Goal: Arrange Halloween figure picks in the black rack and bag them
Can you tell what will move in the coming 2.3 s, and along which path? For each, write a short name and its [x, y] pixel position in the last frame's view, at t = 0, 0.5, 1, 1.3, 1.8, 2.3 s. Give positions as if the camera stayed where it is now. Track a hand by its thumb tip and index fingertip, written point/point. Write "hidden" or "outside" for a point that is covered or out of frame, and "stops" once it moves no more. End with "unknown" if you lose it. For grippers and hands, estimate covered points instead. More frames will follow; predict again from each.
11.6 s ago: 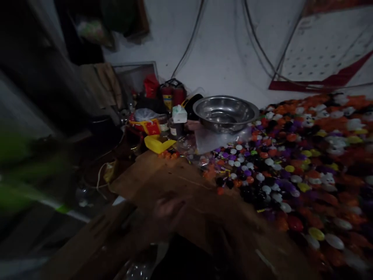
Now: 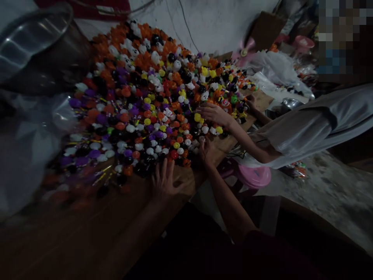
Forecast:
pile of colorful Halloween figure picks: [154, 105] [161, 103] [153, 102] [156, 99] [159, 99] [163, 103]
left hand: [184, 182]/[172, 161] [187, 169]/[176, 150] [185, 160]/[179, 146] [187, 162]/[180, 146] [189, 161]/[180, 145] [189, 161]/[178, 143]
right hand: [202, 140]/[202, 137] [199, 139]/[201, 135] [194, 138]/[196, 135] [202, 141]/[200, 138] [200, 139]/[198, 137] [202, 136]/[199, 134]

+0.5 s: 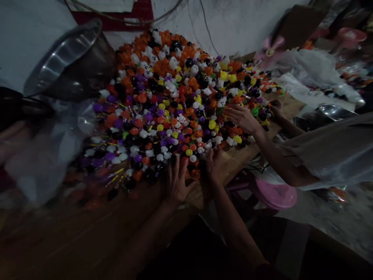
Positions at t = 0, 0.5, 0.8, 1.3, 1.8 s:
pile of colorful Halloween figure picks: [175, 109] [167, 108] [170, 105] [173, 105] [177, 109]
left hand: [196, 180]/[186, 159] [195, 170]/[189, 155] [197, 173]/[191, 156] [199, 172]/[191, 155] [200, 172]/[189, 152]

